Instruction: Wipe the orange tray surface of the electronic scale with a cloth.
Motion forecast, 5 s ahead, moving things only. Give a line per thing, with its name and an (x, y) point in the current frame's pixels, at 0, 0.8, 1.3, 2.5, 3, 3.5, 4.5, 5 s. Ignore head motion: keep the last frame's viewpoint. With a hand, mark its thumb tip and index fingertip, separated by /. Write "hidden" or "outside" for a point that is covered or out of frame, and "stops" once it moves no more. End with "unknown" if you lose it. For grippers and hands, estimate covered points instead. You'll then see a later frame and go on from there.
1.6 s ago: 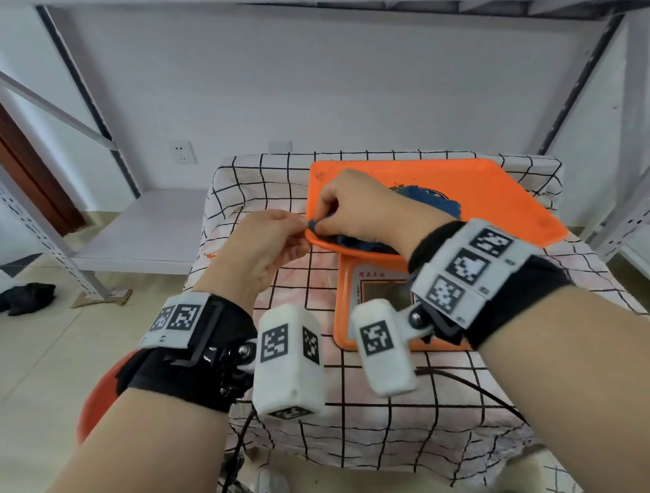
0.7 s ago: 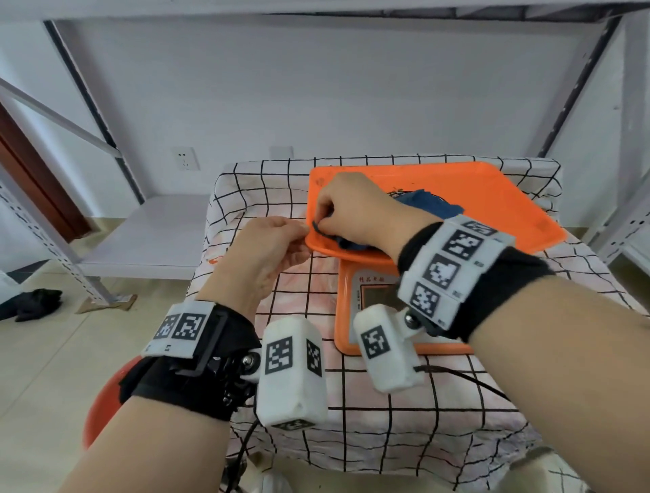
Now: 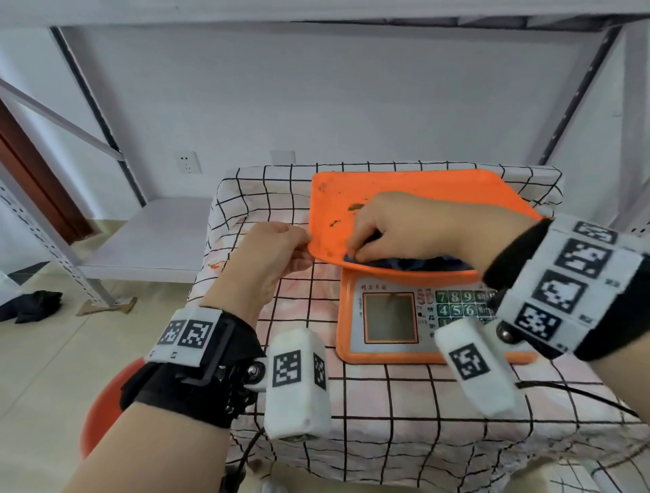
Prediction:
blue cloth: (411, 263) (422, 213) (421, 215) (420, 210) (418, 213) (411, 213) (393, 235) (397, 240)
right hand: (355, 255)/(353, 266) (328, 243)/(335, 263) (324, 237)/(319, 251) (341, 247)/(340, 256) (326, 234)/(324, 249) (323, 228)/(324, 238) (319, 255)/(333, 237) (318, 261)/(325, 253)

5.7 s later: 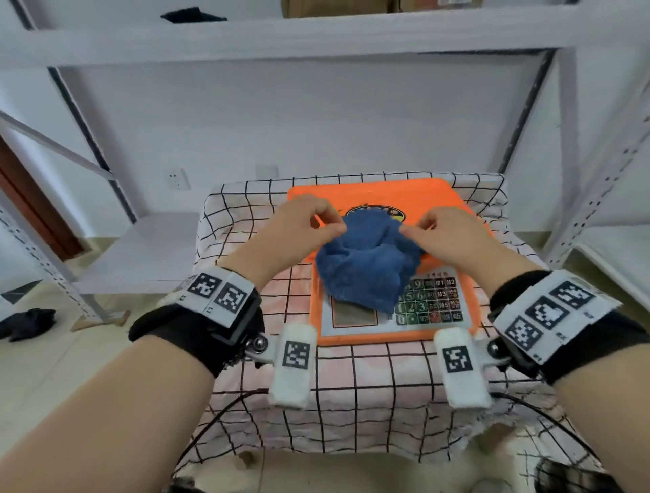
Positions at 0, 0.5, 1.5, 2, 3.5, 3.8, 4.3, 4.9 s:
blue cloth: (368, 260) (378, 262) (369, 269) (380, 211) (388, 199) (390, 195) (374, 196) (377, 202)
left hand: (342, 223)/(340, 227) (377, 261)/(372, 253) (381, 233)/(382, 222) (371, 207)/(372, 193) (298, 194)/(293, 207) (293, 198)/(294, 209) (293, 200)/(299, 206) (294, 197)/(299, 210)
right hand: (402, 226)/(415, 238) (389, 244)/(419, 275) (375, 270)/(398, 278) (396, 175)/(376, 169) (393, 210)/(394, 205) (396, 186)/(395, 190) (382, 197)/(381, 199) (383, 190)/(378, 202)

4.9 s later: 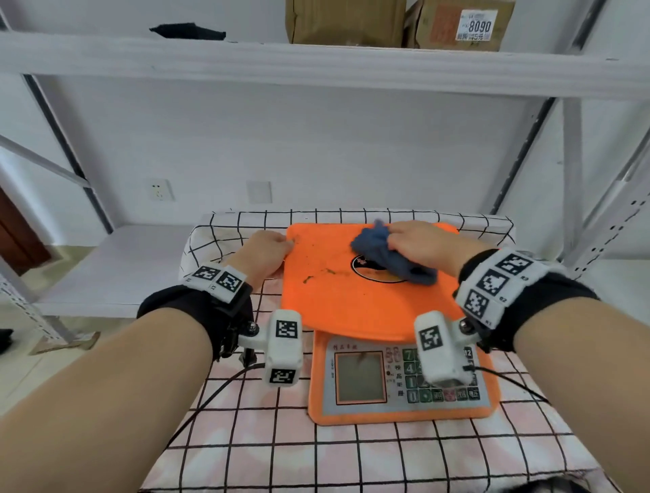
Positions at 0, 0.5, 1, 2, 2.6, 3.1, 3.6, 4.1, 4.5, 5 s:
blue cloth: (386, 254) (349, 262) (330, 259) (419, 247) (396, 230) (385, 230) (398, 227) (333, 240) (356, 236) (302, 226)
left hand: (293, 239)/(297, 253) (293, 242)/(297, 250) (290, 249)/(300, 253) (295, 237)/(292, 252) (296, 240)/(302, 244) (294, 249)/(306, 247) (291, 248)/(307, 244) (293, 248)/(306, 241) (289, 247)/(300, 244) (288, 249)/(301, 243)
right hand: (392, 241)/(387, 254) (348, 258)/(359, 268) (329, 268)/(331, 272) (413, 236)/(415, 249) (391, 224)/(394, 219) (378, 224)/(378, 231) (395, 223)/(397, 232) (328, 221)/(337, 227) (356, 223)/(353, 224) (299, 219)/(301, 217)

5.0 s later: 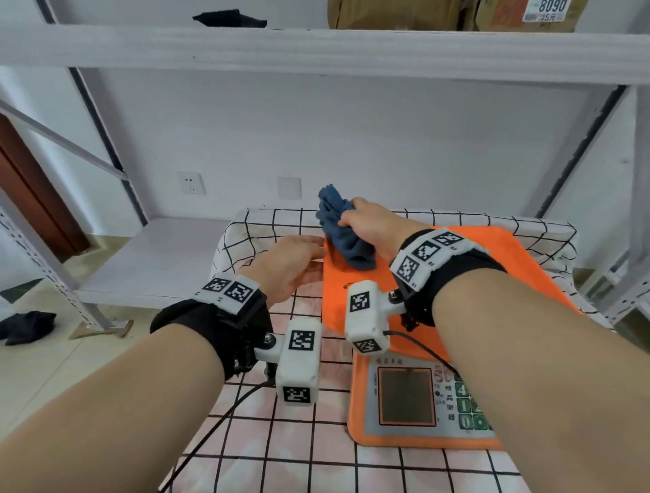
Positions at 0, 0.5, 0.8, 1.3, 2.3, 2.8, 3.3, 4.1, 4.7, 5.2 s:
blue cloth: (341, 228) (349, 265) (339, 251) (362, 294) (339, 309) (394, 338) (435, 296) (386, 350) (407, 351) (329, 346)
left hand: (326, 252)/(340, 246) (279, 211)/(328, 250) (282, 212)/(326, 255) (283, 212)/(327, 256) (282, 220)/(316, 263) (271, 248)/(313, 291) (284, 247)/(319, 290) (269, 244)/(308, 276) (330, 315)/(331, 318) (319, 321)/(327, 324)
right hand: (340, 220)/(341, 217) (358, 256)/(343, 254) (344, 243)/(337, 239) (369, 287)/(354, 287) (342, 303)/(328, 292) (410, 326)/(394, 328) (467, 282)/(451, 259) (383, 335)/(383, 341) (413, 370)/(401, 350) (345, 362)/(344, 356)

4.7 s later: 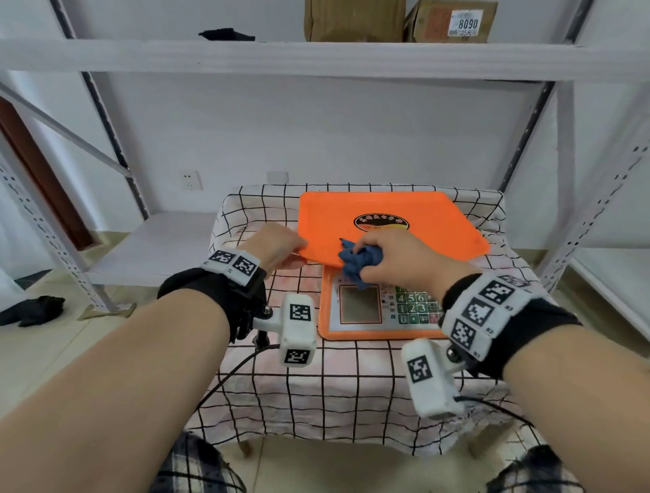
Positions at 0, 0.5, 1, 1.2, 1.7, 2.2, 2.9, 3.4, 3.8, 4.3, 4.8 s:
blue cloth: (357, 261) (303, 263) (327, 266) (312, 261) (319, 270) (341, 272) (349, 229) (307, 247) (399, 263) (375, 267) (407, 226)
left hand: (305, 247)/(305, 248) (297, 252)/(302, 253) (298, 241)/(304, 244) (301, 240)/(302, 243) (297, 242)/(301, 246) (296, 239)/(302, 243) (297, 238)/(302, 242) (291, 244)/(302, 248) (296, 241)/(303, 248) (296, 240)/(300, 248) (302, 220)/(306, 222)
right hand: (361, 273)/(354, 261) (315, 276)/(314, 269) (324, 275)/(336, 269) (308, 274)/(317, 269) (306, 259)/(322, 267) (329, 255)/(337, 266) (343, 211)/(344, 210) (308, 237)/(310, 248) (407, 258)/(405, 266) (381, 258)/(384, 268) (409, 226)/(411, 234)

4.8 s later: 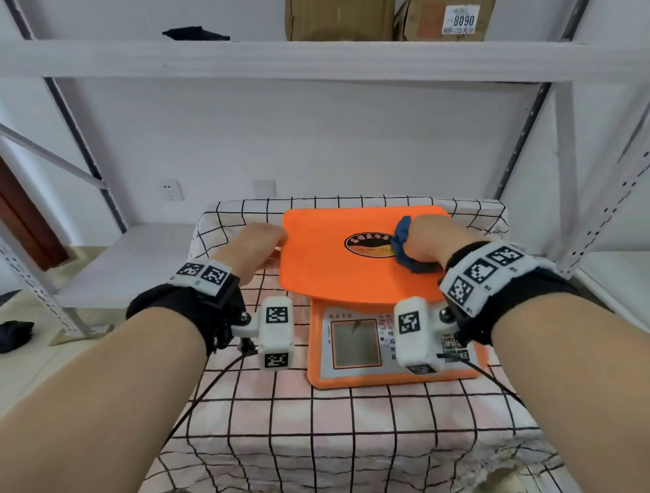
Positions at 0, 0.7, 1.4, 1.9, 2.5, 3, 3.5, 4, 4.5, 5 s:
blue cloth: (404, 247) (353, 231) (333, 236) (315, 222) (303, 217) (402, 210) (305, 220) (291, 235) (306, 234) (315, 255)
left hand: (286, 242)/(291, 244) (288, 236)/(293, 230) (280, 237)/(295, 230) (288, 233)/(300, 226) (284, 236)/(287, 233) (286, 234)/(288, 232) (282, 235)/(295, 230) (274, 238)/(285, 229) (253, 204)/(276, 228) (244, 195)/(272, 222)
right hand: (407, 248)/(410, 256) (357, 231)/(357, 232) (327, 229)/(324, 234) (317, 220)/(313, 211) (302, 217)/(310, 216) (409, 207)/(422, 199) (313, 220)/(322, 221) (309, 241)/(296, 249) (306, 229)/(304, 234) (315, 247)/(310, 260)

